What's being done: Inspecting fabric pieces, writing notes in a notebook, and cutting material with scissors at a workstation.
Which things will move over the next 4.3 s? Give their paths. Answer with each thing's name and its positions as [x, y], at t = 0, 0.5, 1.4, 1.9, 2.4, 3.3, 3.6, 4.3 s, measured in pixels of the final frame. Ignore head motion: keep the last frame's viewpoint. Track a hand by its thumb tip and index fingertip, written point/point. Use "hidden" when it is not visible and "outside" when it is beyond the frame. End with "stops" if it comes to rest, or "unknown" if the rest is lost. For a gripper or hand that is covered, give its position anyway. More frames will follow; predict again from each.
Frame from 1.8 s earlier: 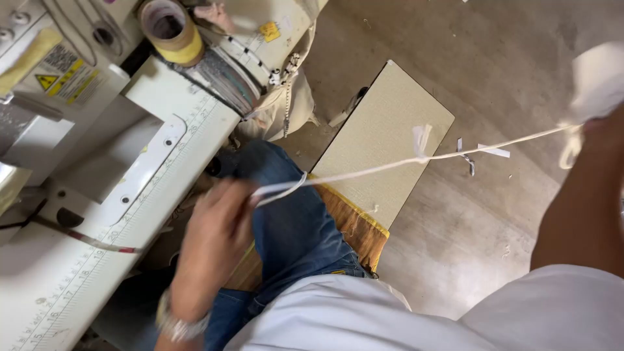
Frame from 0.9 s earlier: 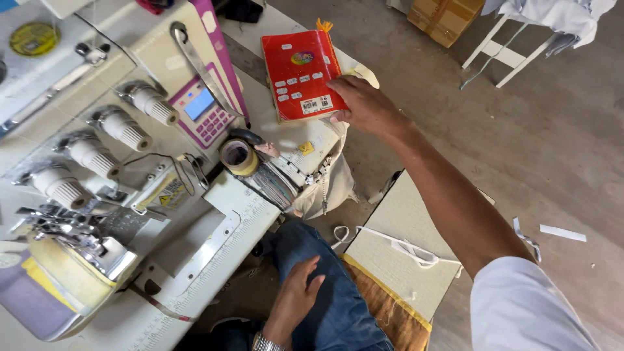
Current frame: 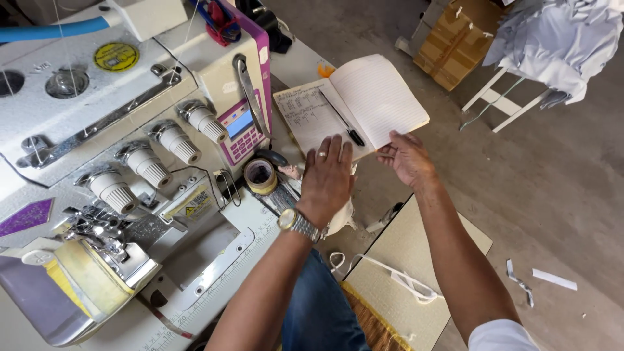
pen with black cap: [342, 119] [330, 99] [354, 75] [349, 81] stops
left hand: [353, 180]/[348, 146] [346, 179]/[349, 145] [345, 171]/[334, 138] stops
right hand: [392, 134]/[387, 137] [334, 111]/[338, 101] [330, 89]/[326, 99] [324, 107]/[324, 107] [321, 107]/[321, 107] [325, 104]/[325, 106] stops

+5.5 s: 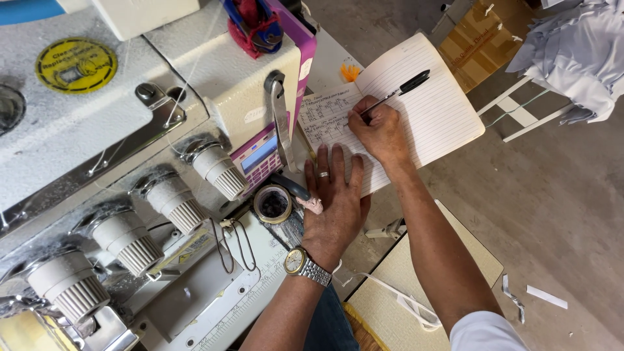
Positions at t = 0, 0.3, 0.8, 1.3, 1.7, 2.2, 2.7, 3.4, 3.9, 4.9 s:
red-covered notebook: [384, 115] [384, 117] [384, 116] [379, 121] [372, 130] [373, 129] [374, 130] [367, 132] [362, 124] [334, 141]
pen with black cap: [389, 97] [392, 96] [391, 96] [407, 100] [397, 105] [394, 105] [397, 103] [410, 111] [378, 131] hidden
left hand: [369, 197]/[357, 157] [367, 197]/[357, 157] [367, 198]/[356, 157] [368, 198]/[356, 157] [366, 199]/[355, 158] [367, 197]/[355, 157] [367, 198]/[355, 157] [366, 199]/[355, 158] [363, 199]/[355, 161] outside
right hand: [351, 117]/[352, 117] [352, 116]/[352, 117] [353, 117]/[354, 117] [370, 108]/[367, 109] [355, 115]/[355, 116] [354, 116]/[355, 117] [357, 122]/[358, 122] [370, 109]/[367, 102] [432, 115]/[424, 97] [411, 307]/[417, 288]

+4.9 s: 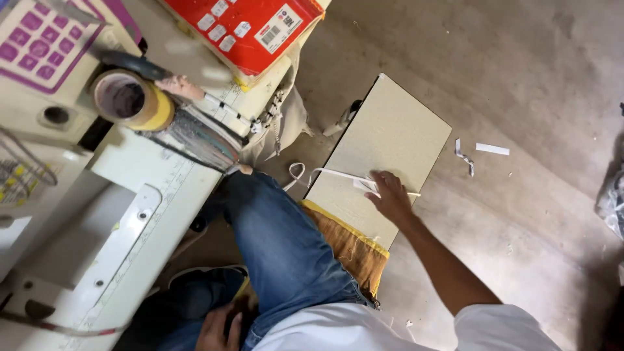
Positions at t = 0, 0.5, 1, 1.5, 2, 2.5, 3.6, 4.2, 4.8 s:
left hand: [240, 313]/[238, 300] outside outside outside outside outside outside outside outside

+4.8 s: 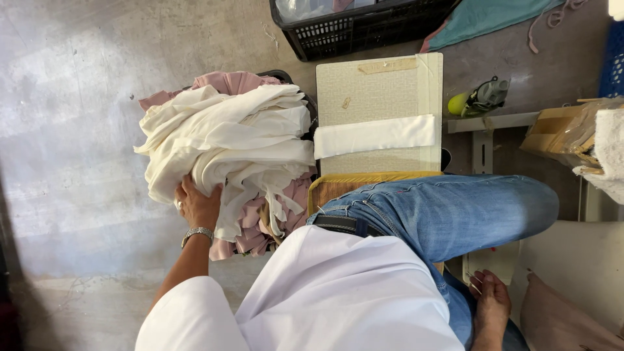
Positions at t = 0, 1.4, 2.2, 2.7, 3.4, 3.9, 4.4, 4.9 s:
stack of white fabric strips: [195, 175] [189, 180] [145, 153] outside outside outside outside outside
left hand: [225, 190]/[187, 174] [202, 200]/[190, 192] [109, 178]/[94, 165] outside/[358, 313] outside outside outside outside
right hand: [489, 276]/[484, 271] [490, 277]/[486, 272] [500, 280]/[496, 274] outside unknown

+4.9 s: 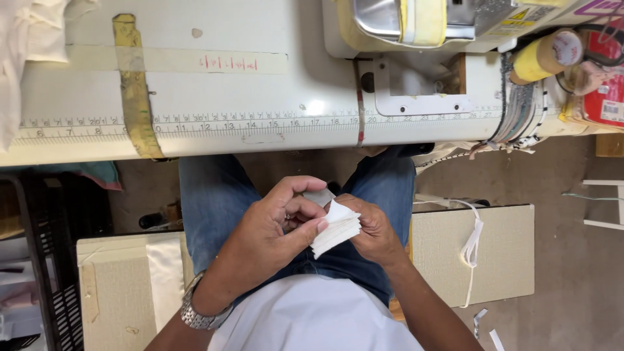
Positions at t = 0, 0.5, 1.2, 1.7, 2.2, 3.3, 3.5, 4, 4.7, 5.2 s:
stack of white fabric strips: [334, 227] [341, 238] [328, 223] [324, 226] [318, 220] [329, 226] [324, 218] [316, 209] [313, 211] [312, 200]
left hand: [324, 224]/[325, 188] [332, 248]/[336, 224] [316, 246]/[316, 238] [295, 224]/[303, 219] [307, 239]/[302, 227] [298, 237]/[284, 237] [277, 231]/[291, 226] [301, 233]/[296, 219] [291, 230]/[293, 227] [292, 225]/[290, 184]
right hand: [335, 223]/[328, 216] [321, 245]/[320, 226] [325, 226]/[319, 217] [325, 231]/[318, 222] [315, 226]/[307, 217] [322, 234]/[322, 222] [319, 224]/[314, 211] [311, 216]/[308, 207] [308, 217]/[303, 209] [308, 208]/[302, 198]

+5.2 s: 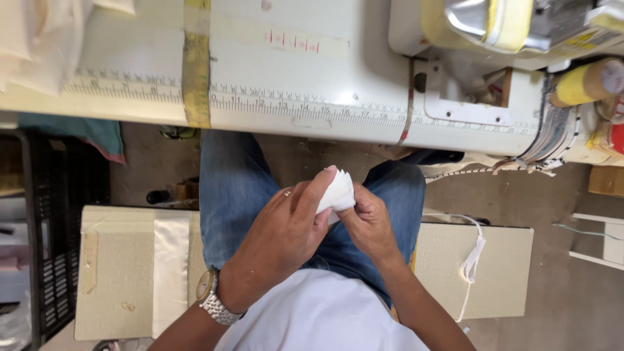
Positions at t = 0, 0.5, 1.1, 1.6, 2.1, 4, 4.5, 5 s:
stack of white fabric strips: [335, 195] [346, 166] [356, 140] outside [327, 92] [199, 66] stops
black-handled scissors: hidden outside outside outside outside outside [415, 245] [344, 255]
left hand: [324, 215]/[332, 172] [386, 223]/[440, 141] [435, 206]/[550, 98] unknown
right hand: [336, 201]/[330, 191] [385, 194]/[362, 182] [435, 168]/[406, 167] [357, 173]/[354, 148] [525, 124]/[506, 107] outside [472, 322]/[461, 301] [356, 296]/[323, 271]

